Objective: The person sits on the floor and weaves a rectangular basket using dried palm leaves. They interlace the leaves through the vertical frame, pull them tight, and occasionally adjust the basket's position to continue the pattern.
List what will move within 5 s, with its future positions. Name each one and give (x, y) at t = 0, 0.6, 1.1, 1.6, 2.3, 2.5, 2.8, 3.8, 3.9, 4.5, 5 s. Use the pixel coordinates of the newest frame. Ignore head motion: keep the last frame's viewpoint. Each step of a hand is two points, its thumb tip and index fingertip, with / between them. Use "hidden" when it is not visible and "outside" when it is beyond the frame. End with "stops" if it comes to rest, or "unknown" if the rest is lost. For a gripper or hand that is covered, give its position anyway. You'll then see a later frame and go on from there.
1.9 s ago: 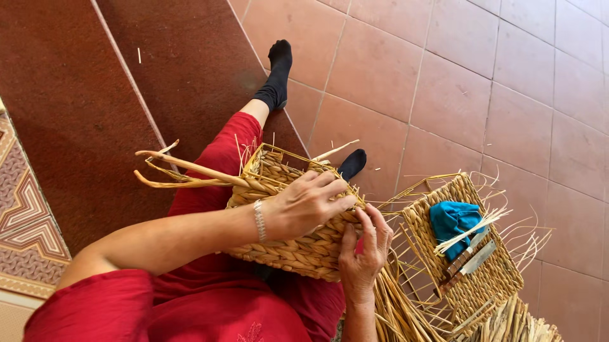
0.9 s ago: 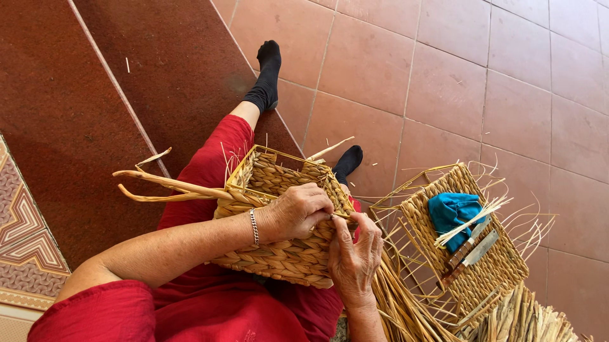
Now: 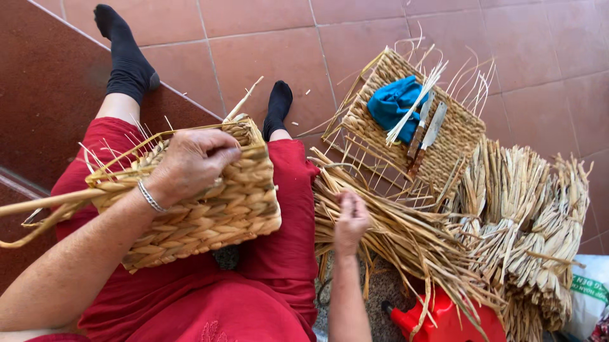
rectangular woven basket with handle gap: (190, 198) (190, 218) (164, 220) stops
dried palm leaf strand: hidden (345, 220) (236, 231) (163, 223) (185, 206) (192, 213) (227, 271) (206, 258) (203, 260) (204, 260) (198, 262)
dark metal scissors: (324, 290) (324, 290) (324, 290) (324, 290) (324, 290) (324, 290) (324, 290) (334, 310) (309, 308) (284, 299) (343, 292)
left hand: (236, 155)/(237, 151) (237, 174)/(238, 150) (180, 221)/(183, 223) (152, 244)/(160, 216) (128, 207)/(143, 195) (142, 215)/(157, 206) (250, 282)/(262, 267) (229, 256)/(234, 251) (223, 257)/(234, 248) (221, 256)/(235, 251) (229, 261)/(239, 259)
right hand: (347, 193)/(342, 187) (344, 229)/(341, 227) (291, 254)/(291, 246) (277, 258)/(277, 245) (338, 252)/(333, 254) (347, 251)/(345, 253) (379, 277)/(379, 275) (372, 336)/(324, 304) (344, 331)/(292, 302) (295, 307)/(265, 279) (369, 291)/(332, 274)

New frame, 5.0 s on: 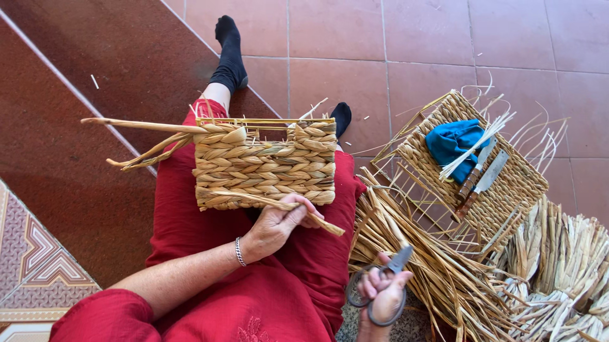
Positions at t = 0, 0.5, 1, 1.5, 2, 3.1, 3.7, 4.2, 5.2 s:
dried palm leaf strand: (281, 204) (308, 209) (325, 209) (316, 196) (320, 203) (324, 191) (315, 200) (274, 183) (307, 207)
dark metal scissors: (383, 281) (368, 282) hidden hidden hidden hidden hidden (366, 284) hidden
torn strip of dried leaf: hidden hidden hidden hidden hidden hidden (321, 224) (404, 250) hidden
left hand: (305, 210)/(312, 211) (316, 231)/(328, 191) (311, 235)/(327, 204) (306, 215)/(310, 212) (310, 222)/(311, 221) (309, 214)/(309, 211) (288, 194)/(288, 192) (265, 185)/(275, 179) (282, 222)/(285, 229)
right hand: (414, 277)/(379, 257) (366, 268)/(375, 267) (327, 216)/(325, 209) (320, 213)/(328, 202) (318, 220)/(319, 218) (320, 220)/(322, 212) (337, 224)/(330, 224) (396, 266)/(398, 265) (307, 214)/(304, 205)

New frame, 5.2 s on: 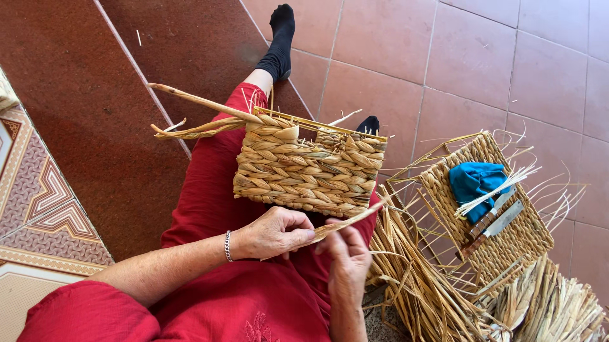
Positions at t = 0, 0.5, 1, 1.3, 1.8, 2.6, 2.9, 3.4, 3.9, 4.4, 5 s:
rectangular woven basket with handle gap: (309, 163) (309, 163) (309, 163) (309, 163) (313, 173) (312, 197) stops
dried palm leaf strand: (338, 225) (348, 232) (347, 236) (347, 247) (364, 243) (367, 234) (365, 236) (354, 188) (354, 193) (351, 190) (355, 237)
left hand: (311, 235)/(310, 242) (309, 250)/(309, 254) (290, 252)/(292, 258) (288, 243)/(293, 235) (261, 214)/(258, 195) (348, 180)/(349, 163) (350, 180)/(348, 177) (347, 182)/(348, 183) (339, 165)/(347, 179) (345, 178)/(351, 181) (333, 180)/(337, 179)
right hand: (336, 232)/(334, 222) (363, 227)/(363, 221) (403, 222)/(392, 213) (411, 213)/(407, 204) (381, 192)/(383, 188) (373, 194)/(379, 191) (373, 198)/(379, 194) (356, 192)/(357, 181) (356, 194)/(360, 186) (355, 187)/(358, 179) (365, 217)/(360, 209)

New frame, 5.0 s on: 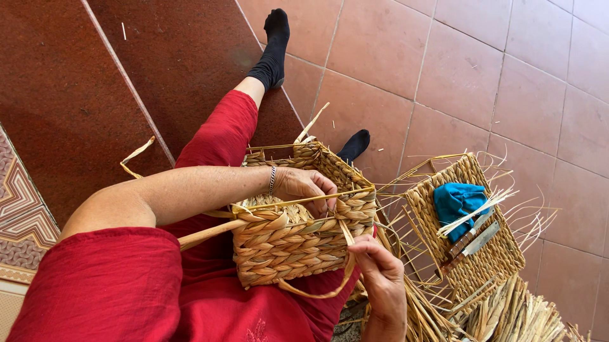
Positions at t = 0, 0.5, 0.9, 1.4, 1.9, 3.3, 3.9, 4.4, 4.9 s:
dried palm leaf strand: (344, 271) (383, 262) (338, 218) (336, 203) (346, 216) (337, 220) (319, 252) (315, 257) (312, 255)
left hand: (325, 209)/(329, 208) (330, 205)/(331, 211) (329, 208)/(332, 194) (329, 214)/(335, 201) (333, 197)/(342, 198) (329, 203)/(332, 206) (329, 200)/(330, 211) (326, 228)/(323, 209) (318, 221)/(320, 217)
right hand: (356, 252)/(351, 244) (382, 268)/(387, 259) (355, 232)/(347, 244) (342, 199)/(344, 211) (329, 241)/(331, 229) (333, 237)/(333, 242) (316, 302)/(317, 303) (318, 254)/(321, 253) (308, 263)/(311, 269)

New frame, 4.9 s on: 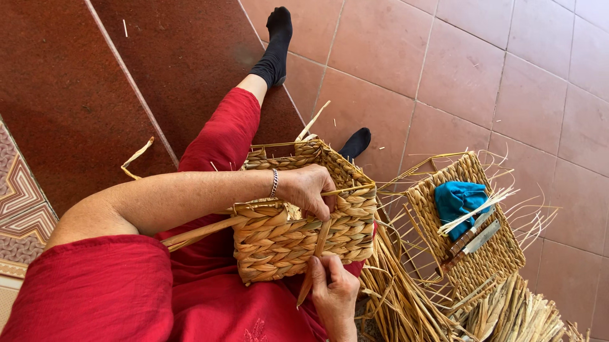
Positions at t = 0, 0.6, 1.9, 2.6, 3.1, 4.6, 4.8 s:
dried palm leaf strand: (317, 252) (326, 230) (319, 184) (325, 196) (323, 178) (324, 244) (321, 248)
left hand: (323, 218)/(325, 214) (332, 215)/(327, 208) (315, 169)/(317, 166) (305, 190)/(321, 191) (320, 171)/(317, 177) (324, 203)/(327, 201) (318, 195)/(322, 192)
right hand: (313, 260)/(316, 266) (335, 235)/(331, 229) (325, 231)/(329, 215) (325, 231)/(326, 217) (325, 233)/(325, 219) (325, 284)/(331, 285) (319, 302)/(327, 298)

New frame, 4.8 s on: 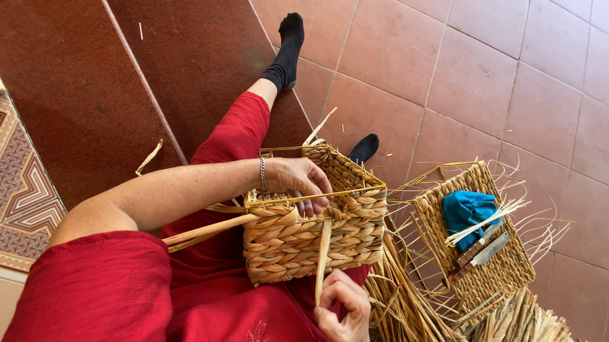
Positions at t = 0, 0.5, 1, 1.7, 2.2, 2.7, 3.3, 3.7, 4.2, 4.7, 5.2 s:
dried palm leaf strand: (324, 255) (316, 257) (322, 253) (339, 175) (335, 200) (322, 194) (323, 191) (324, 193) stops
left hand: (323, 201)/(326, 198) (311, 271)/(318, 254) (303, 292)/(326, 274) (313, 142)/(326, 133) (329, 188)/(331, 195) (319, 176)/(324, 175) (319, 193)/(317, 192) (323, 193)/(321, 200) (316, 212)/(319, 205) (315, 216)/(325, 208) (317, 218)/(327, 209)
right hand: (319, 310)/(329, 306) (317, 307)/(323, 300) (329, 220)/(331, 212) (316, 227)/(330, 207) (313, 223)/(331, 205) (318, 238)/(318, 224) (305, 237)/(315, 224) (306, 239)/(316, 225) (306, 237)/(312, 225) (309, 236)/(316, 228) (310, 227)/(322, 224)

